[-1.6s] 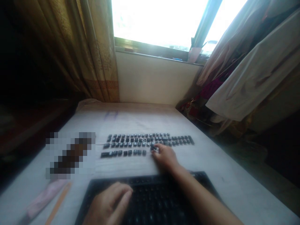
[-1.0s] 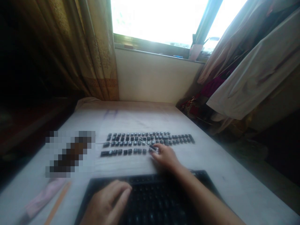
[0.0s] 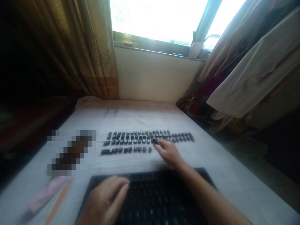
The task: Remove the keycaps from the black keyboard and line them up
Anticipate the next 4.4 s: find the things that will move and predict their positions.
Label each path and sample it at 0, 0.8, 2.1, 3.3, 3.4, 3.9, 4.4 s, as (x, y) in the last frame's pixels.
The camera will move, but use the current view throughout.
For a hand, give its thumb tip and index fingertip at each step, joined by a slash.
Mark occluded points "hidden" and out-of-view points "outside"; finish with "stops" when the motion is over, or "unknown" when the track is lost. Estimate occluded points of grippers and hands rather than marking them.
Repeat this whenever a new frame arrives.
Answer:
wire keycap puller: (156, 142) (152, 145) (188, 169) (179, 193) (179, 193) (177, 196) (180, 191)
left hand: (126, 189)/(130, 188) (127, 190)/(131, 180) outside/(132, 178) (124, 197)/(123, 169) (115, 180)/(114, 168) (107, 169)/(108, 171) (108, 171)/(108, 168)
right hand: (155, 144)/(154, 147) (149, 147)/(148, 153) (178, 170)/(176, 169) (175, 198)/(167, 191) (173, 198)/(166, 192) (171, 196)/(165, 194) (171, 194)/(167, 191)

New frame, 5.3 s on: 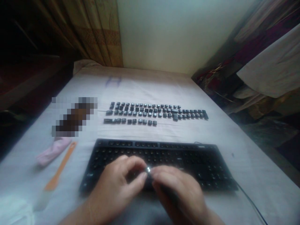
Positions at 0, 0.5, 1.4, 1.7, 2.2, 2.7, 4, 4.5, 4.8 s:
wire keycap puller: (168, 191) (167, 187) (162, 187) (179, 137) (168, 121) (167, 121) (194, 160) (195, 162) (192, 167)
black keycap: (149, 170) (147, 169) (150, 173) (166, 136) (159, 122) stops
left hand: (141, 174)/(145, 173) (145, 173)/(147, 170) (145, 176)/(149, 173) (127, 155)/(130, 148) (117, 147)/(118, 141) (117, 147)/(119, 141) unknown
right hand: (159, 183)/(152, 183) (172, 186)/(166, 193) (156, 181)/(153, 177) (170, 140)/(166, 136) (161, 124)/(160, 121) (162, 124)/(160, 120) (188, 155)/(184, 156) (184, 158)/(182, 162) (181, 163)/(178, 167)

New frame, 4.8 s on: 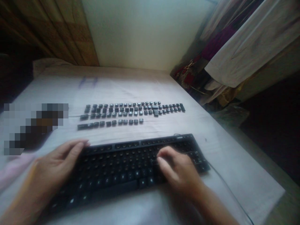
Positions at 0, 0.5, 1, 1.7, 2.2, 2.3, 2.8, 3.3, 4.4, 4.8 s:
wire keycap puller: (170, 160) (170, 162) (175, 165) (149, 194) (142, 186) (139, 188) (162, 126) (154, 119) (184, 135) (179, 149)
black keycap: hidden hidden (152, 161) (126, 172) (123, 171) (124, 174) (149, 127) (146, 120) stops
left hand: (82, 145)/(82, 144) (83, 145)/(84, 143) (85, 150)/(86, 143) (123, 176)/(124, 179) (120, 175)/(123, 181) (121, 176)/(124, 183) (103, 166)/(108, 164) (85, 155)/(89, 151) (79, 146)/(81, 143) (77, 146)/(79, 145)
right hand: (160, 158)/(158, 162) (160, 157)/(158, 164) (162, 160)/(160, 168) (131, 185)/(126, 189) (139, 177)/(124, 171) (132, 181)/(123, 171) (150, 130)/(148, 127) (147, 122)/(146, 119) (184, 123)/(173, 138) (169, 151)/(166, 154)

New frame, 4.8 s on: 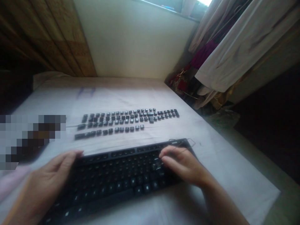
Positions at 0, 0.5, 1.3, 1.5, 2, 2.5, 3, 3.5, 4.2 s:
wire keycap puller: (172, 154) (170, 161) (170, 163) (175, 162) (171, 180) (141, 193) (130, 192) (156, 139) (152, 125)
black keycap: hidden hidden hidden hidden (148, 173) (122, 181) (117, 177) (142, 136) (146, 126)
left hand: (73, 156)/(76, 155) (74, 157)/(77, 154) (76, 156)/(78, 154) (76, 156)/(78, 154) (95, 173)/(98, 163) (118, 186)/(118, 182) (112, 184)/(114, 183) unknown
right hand: (163, 157)/(161, 159) (161, 157)/(159, 162) (161, 159)/(160, 167) (165, 157)/(163, 166) (158, 172)/(155, 180) (127, 186)/(125, 192) (128, 181)/(115, 177) (145, 140)/(142, 137) (149, 128)/(146, 125)

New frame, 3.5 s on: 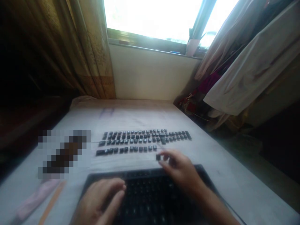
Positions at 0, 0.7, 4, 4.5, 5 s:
wire keycap puller: (172, 162) (165, 147) (215, 190) (219, 186) (223, 187)
black keycap: (158, 157) (159, 147) stops
right hand: (161, 162)/(158, 159) (162, 149)/(159, 146) (205, 185)/(202, 189) (210, 180)/(206, 188) (207, 181)/(201, 188)

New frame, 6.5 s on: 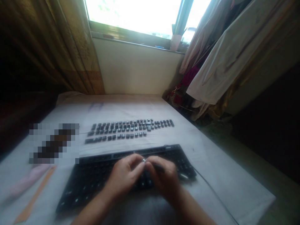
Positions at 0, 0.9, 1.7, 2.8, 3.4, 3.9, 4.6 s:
wire keycap puller: (160, 169) (165, 148) (154, 134) (159, 133) (162, 132) (190, 145) (190, 154)
black keycap: (144, 161) (153, 143) (149, 132) stops
left hand: (146, 163)/(145, 166) (141, 158)/(140, 159) (131, 150)/(131, 154) (134, 156)/(136, 160) (131, 154)/(133, 157) (129, 157)/(129, 149) (132, 159)/(129, 152)
right hand: (149, 164)/(145, 166) (156, 145)/(154, 143) (151, 134)/(148, 132) (154, 131)/(151, 130) (157, 130)/(153, 128) (180, 146)/(180, 150) (182, 156)/(181, 160)

